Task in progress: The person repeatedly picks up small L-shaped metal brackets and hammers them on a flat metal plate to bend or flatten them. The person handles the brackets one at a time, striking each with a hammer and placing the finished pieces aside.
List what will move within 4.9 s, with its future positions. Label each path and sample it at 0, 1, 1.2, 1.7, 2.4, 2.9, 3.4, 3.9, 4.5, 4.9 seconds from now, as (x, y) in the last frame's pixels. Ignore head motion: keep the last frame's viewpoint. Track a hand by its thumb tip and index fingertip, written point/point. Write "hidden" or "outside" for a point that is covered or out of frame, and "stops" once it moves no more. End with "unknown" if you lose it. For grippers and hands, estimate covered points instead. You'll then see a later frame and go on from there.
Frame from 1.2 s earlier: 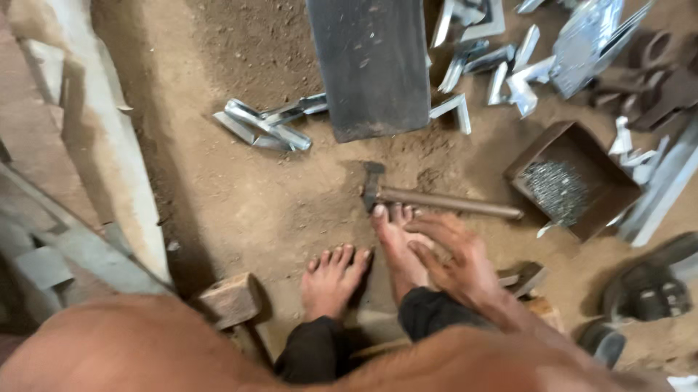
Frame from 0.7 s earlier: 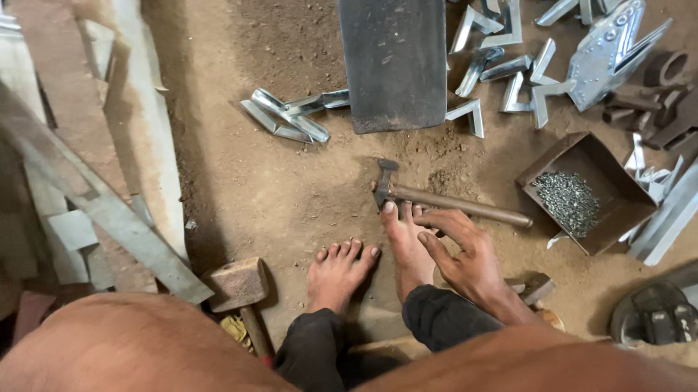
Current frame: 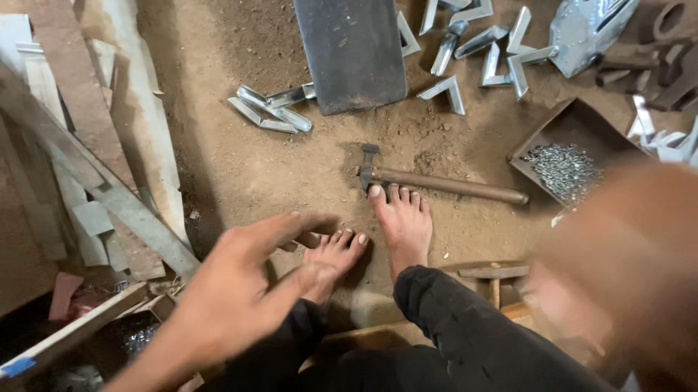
wooden-handled hammer: (428, 182) (428, 182) (428, 182) (428, 182) (428, 182) (428, 182) (428, 182) (428, 182) (459, 208) (400, 141)
L-shaped metal bracket: (292, 96) (292, 96) (292, 96) (292, 96) (296, 89) (328, 150) (347, 153) (377, 184) (332, 107) (320, 88)
left hand: (334, 270)/(327, 220) (302, 236)/(308, 210) (304, 227)/(308, 199) (315, 218)/(318, 189) (287, 105)/(281, 76) (321, 166)/(324, 140) (351, 125)/(369, 130) (376, 203)/(370, 146) (344, 121)/(324, 66) (349, 111)/(324, 59)
right hand: (376, 189)/(383, 177) (387, 195)/(399, 191) (387, 192)/(400, 188) (385, 192)/(397, 187) (399, 177)/(415, 145) (371, 189)/(374, 153) (388, 190)/(393, 165) (407, 202)/(398, 201) (482, 241)/(490, 216) (436, 191)/(438, 158)

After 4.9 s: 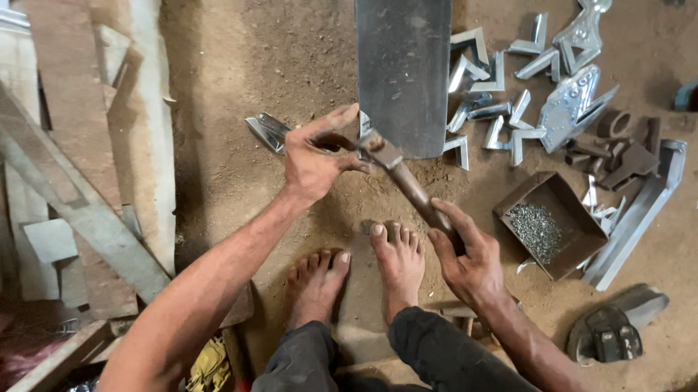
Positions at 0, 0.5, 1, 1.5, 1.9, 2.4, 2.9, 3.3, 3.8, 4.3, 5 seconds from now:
wooden-handled hammer: (408, 185) (413, 182) (482, 186) (493, 183) (481, 161) (451, 160) (464, 175) (475, 193) (457, 187) (459, 131) (452, 182)
L-shaped metal bracket: (365, 133) (365, 132) (402, 92) (390, 157) (394, 119) (389, 121) (392, 122) (412, 111) (396, 113) (394, 117) (366, 164)
left hand: (376, 153)/(361, 100) (377, 156)/(361, 93) (413, 150)/(418, 50) (394, 196)/(390, 128) (387, 178)/(389, 70) (380, 175)/(387, 53) (376, 176)/(395, 82) (417, 115)/(373, 72) (384, 178)/(389, 51) (386, 177)/(390, 64) (387, 184)/(383, 148)
right hand: (435, 237)/(441, 206) (442, 232)/(445, 203) (487, 249)/(513, 214) (519, 257)/(531, 212) (492, 228)/(511, 193) (461, 217)/(478, 189) (476, 213)/(486, 194) (482, 239)/(504, 218) (463, 213)/(474, 198) (475, 203)/(487, 161) (472, 243)/(480, 209)

